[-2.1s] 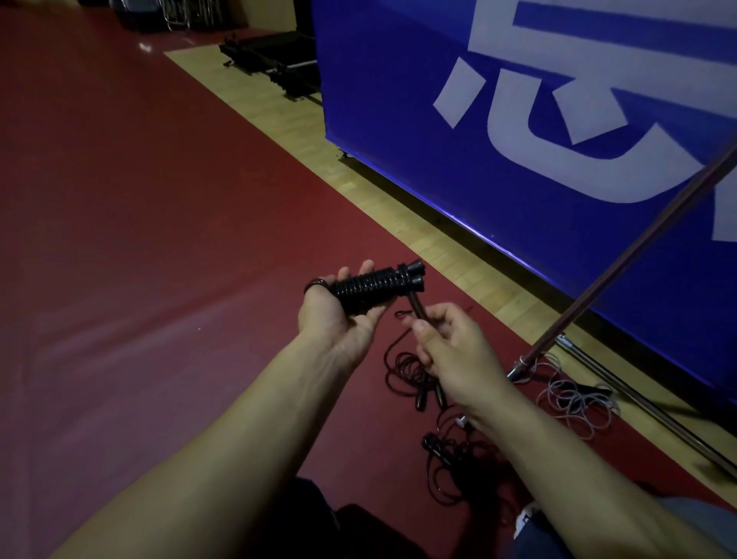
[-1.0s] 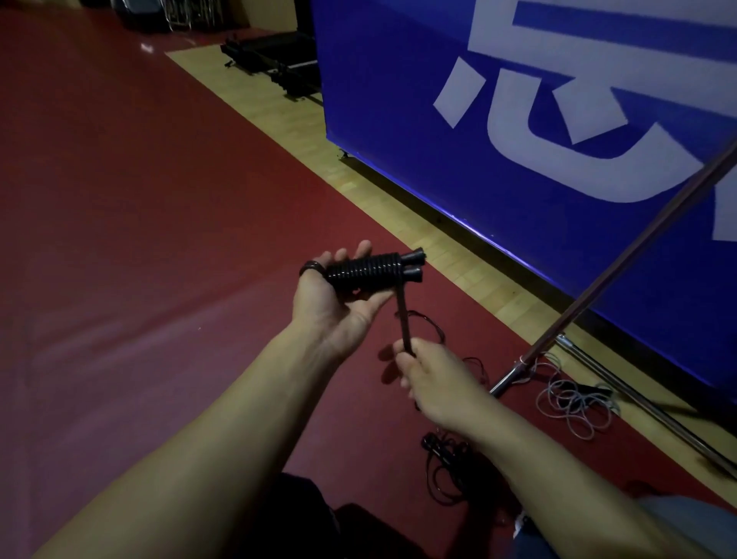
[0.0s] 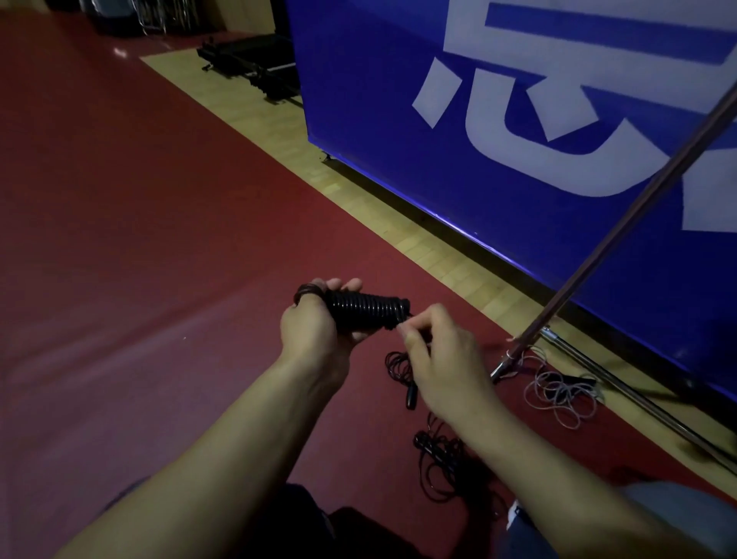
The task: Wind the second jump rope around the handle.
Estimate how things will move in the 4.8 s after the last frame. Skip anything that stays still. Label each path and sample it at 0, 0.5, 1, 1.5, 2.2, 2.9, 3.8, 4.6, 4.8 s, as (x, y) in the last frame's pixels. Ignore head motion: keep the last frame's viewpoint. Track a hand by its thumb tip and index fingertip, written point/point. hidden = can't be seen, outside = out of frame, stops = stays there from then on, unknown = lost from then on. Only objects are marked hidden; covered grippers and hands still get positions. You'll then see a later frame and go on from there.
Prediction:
black jump rope: (364, 310) (374, 297) (372, 303) (384, 302) (388, 295) (388, 299) (375, 300) (364, 314) (368, 313)
left hand: (327, 284)/(341, 280) (341, 286)/(348, 280) (342, 273)/(354, 283) (354, 265)/(371, 278) (329, 260)/(364, 273) (339, 274)/(373, 276) (338, 258)/(353, 272) (321, 282)/(333, 283) (326, 295)/(337, 290)
right hand: (401, 322)/(408, 327) (403, 313)/(390, 338) (409, 303)/(391, 300) (419, 302)/(397, 355) (418, 298)/(426, 260) (416, 295)/(412, 254) (418, 334)/(398, 329) (404, 325)/(406, 314) (405, 306)/(412, 332)

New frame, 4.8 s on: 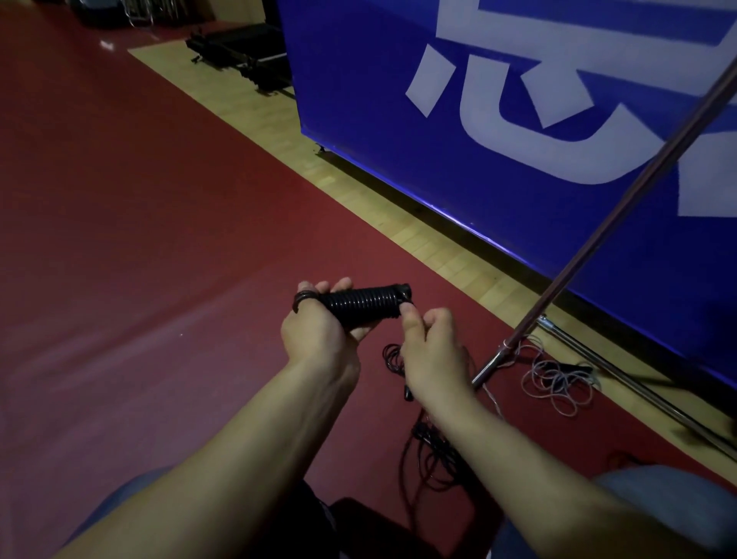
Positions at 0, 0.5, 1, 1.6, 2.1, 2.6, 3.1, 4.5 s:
black jump rope: (362, 305) (347, 287) (332, 282) (353, 278) (328, 268) (370, 354) (370, 303) (405, 311)
left hand: (319, 287)/(329, 282) (306, 278)/(306, 267) (293, 276)/(303, 268) (318, 268)/(323, 263) (296, 261)/(299, 255) (361, 292)/(373, 315) (323, 268)/(345, 277) (368, 271)/(386, 275)
right hand: (399, 297)/(407, 323) (392, 317)/(387, 330) (394, 304)/(383, 303) (386, 312)/(373, 333) (385, 338)/(375, 330) (412, 315)/(418, 306) (382, 337)/(391, 340) (375, 380)/(361, 386)

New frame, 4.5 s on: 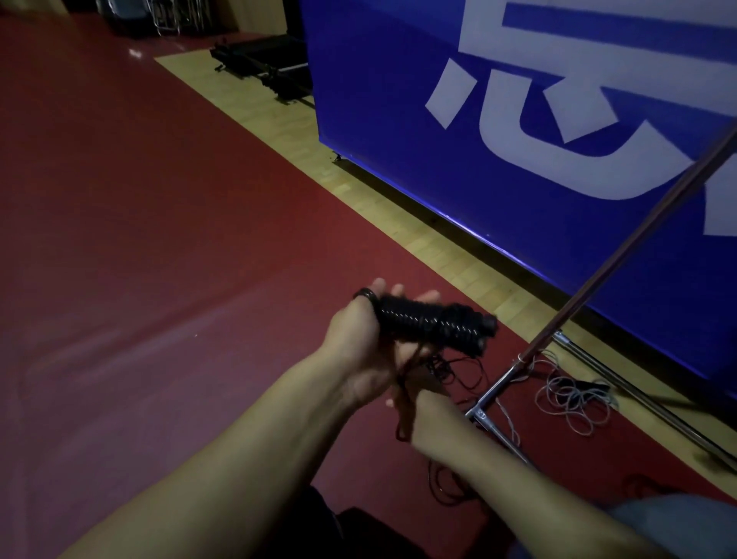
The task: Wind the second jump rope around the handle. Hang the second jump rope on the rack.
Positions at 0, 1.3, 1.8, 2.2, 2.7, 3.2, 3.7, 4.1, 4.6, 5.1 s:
black jump rope: (427, 323) (452, 329) (432, 320) (471, 341) (468, 347) (487, 384) (620, 500) outside outside outside
left hand: (393, 281)/(410, 286) (410, 270)/(438, 292) (400, 261)/(418, 287) (432, 282)/(450, 306) (435, 271)/(465, 303) (484, 324)/(457, 314) (589, 401)/(586, 418) (585, 483)/(579, 536) (591, 540)/outside outside
right hand: (394, 391)/(380, 395) (379, 395)/(397, 394) (394, 371)/(397, 379) (414, 356)/(402, 368) (417, 400)/(395, 419) (448, 329)/(446, 325) (584, 391)/(576, 398) (605, 506)/(557, 463) (608, 517)/(540, 456) (572, 501)/(543, 473)

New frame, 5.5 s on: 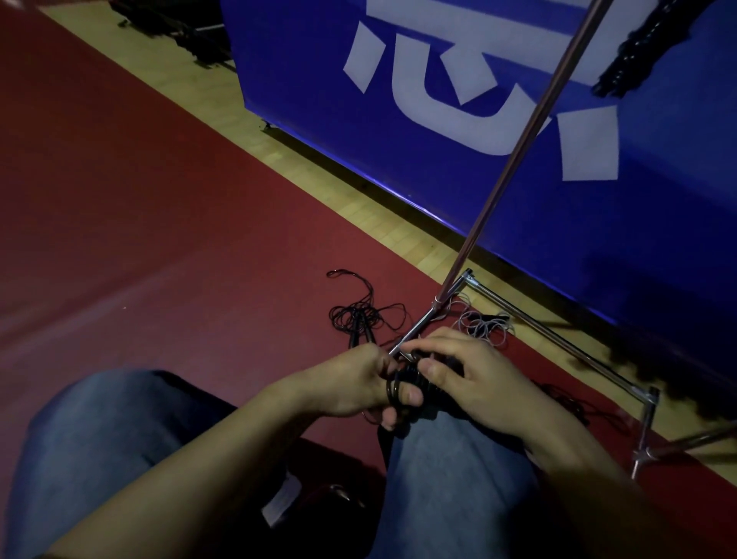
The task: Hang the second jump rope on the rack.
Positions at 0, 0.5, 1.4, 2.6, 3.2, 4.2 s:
black jump rope: (428, 394) (456, 380) (438, 352) (423, 353) (445, 361) (446, 345)
left hand: (426, 394)/(411, 411) (438, 365)/(405, 384) (415, 349)/(423, 368) (402, 352)/(406, 369) (409, 336)/(412, 360) (411, 307)/(421, 319)
right hand: (418, 358)/(398, 344) (435, 339)/(411, 326) (418, 344)/(404, 312) (410, 364)/(406, 311) (422, 322)/(413, 319) (418, 295)/(409, 291)

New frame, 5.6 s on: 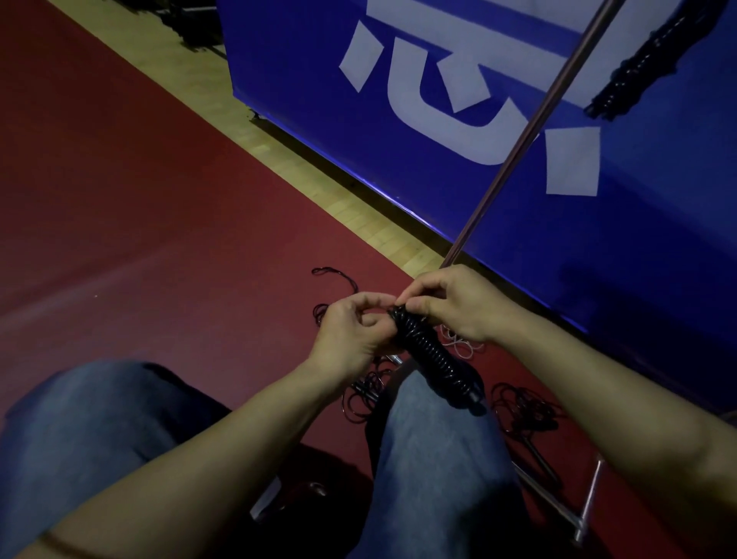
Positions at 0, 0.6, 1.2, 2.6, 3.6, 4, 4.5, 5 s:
black jump rope: (435, 357) (409, 361) (399, 329) (418, 304) (601, 306) outside outside outside
left hand: (401, 321)/(396, 309) (392, 309)/(395, 317) (377, 298)/(374, 304) (387, 309)/(390, 305) (566, 193)/(573, 193) outside outside outside
right hand: (404, 304)/(395, 305) (398, 304)/(390, 297) (372, 300)/(366, 290) (409, 307)/(395, 284) (559, 209)/(530, 223) outside outside outside

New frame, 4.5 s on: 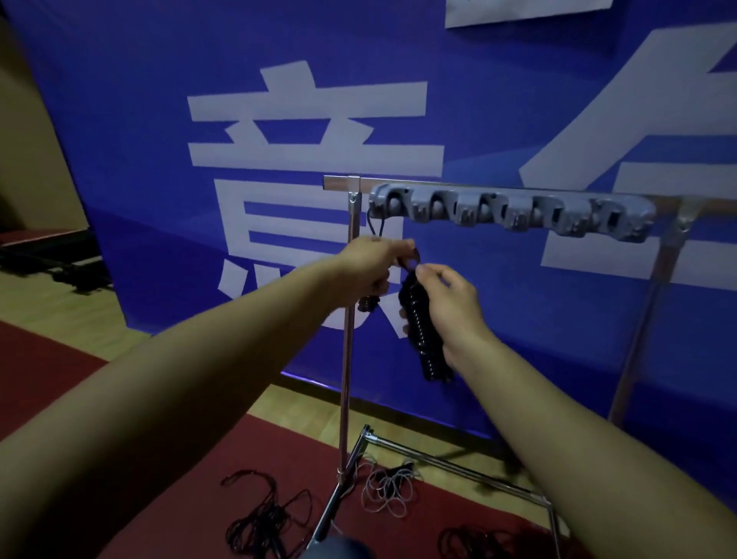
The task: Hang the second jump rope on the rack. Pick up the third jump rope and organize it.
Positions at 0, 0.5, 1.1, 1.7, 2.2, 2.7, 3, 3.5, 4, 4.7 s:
black jump rope: (424, 327) (412, 274) (406, 256) hidden hidden hidden hidden hidden hidden hidden
black jump rope: (264, 526) (264, 526) (264, 526) (264, 526) (264, 526) (258, 525) (244, 493) (203, 470) (210, 478) (205, 471)
left hand: (411, 244)/(412, 263) (410, 217)/(412, 226) (354, 316)/(361, 319) (210, 498)/(216, 494) outside outside (206, 554)/(213, 543) (185, 452)/(202, 463) (166, 451)/(163, 469) (187, 495)/(178, 434)
right hand: (416, 267)/(410, 273) (417, 219)/(412, 225) (416, 351)/(409, 347) (262, 486)/(249, 483) outside/(276, 546) (256, 558)/(277, 544) (241, 517)/(257, 510) (202, 501)/(207, 502) (234, 498)/(233, 494) (213, 485)/(201, 478)

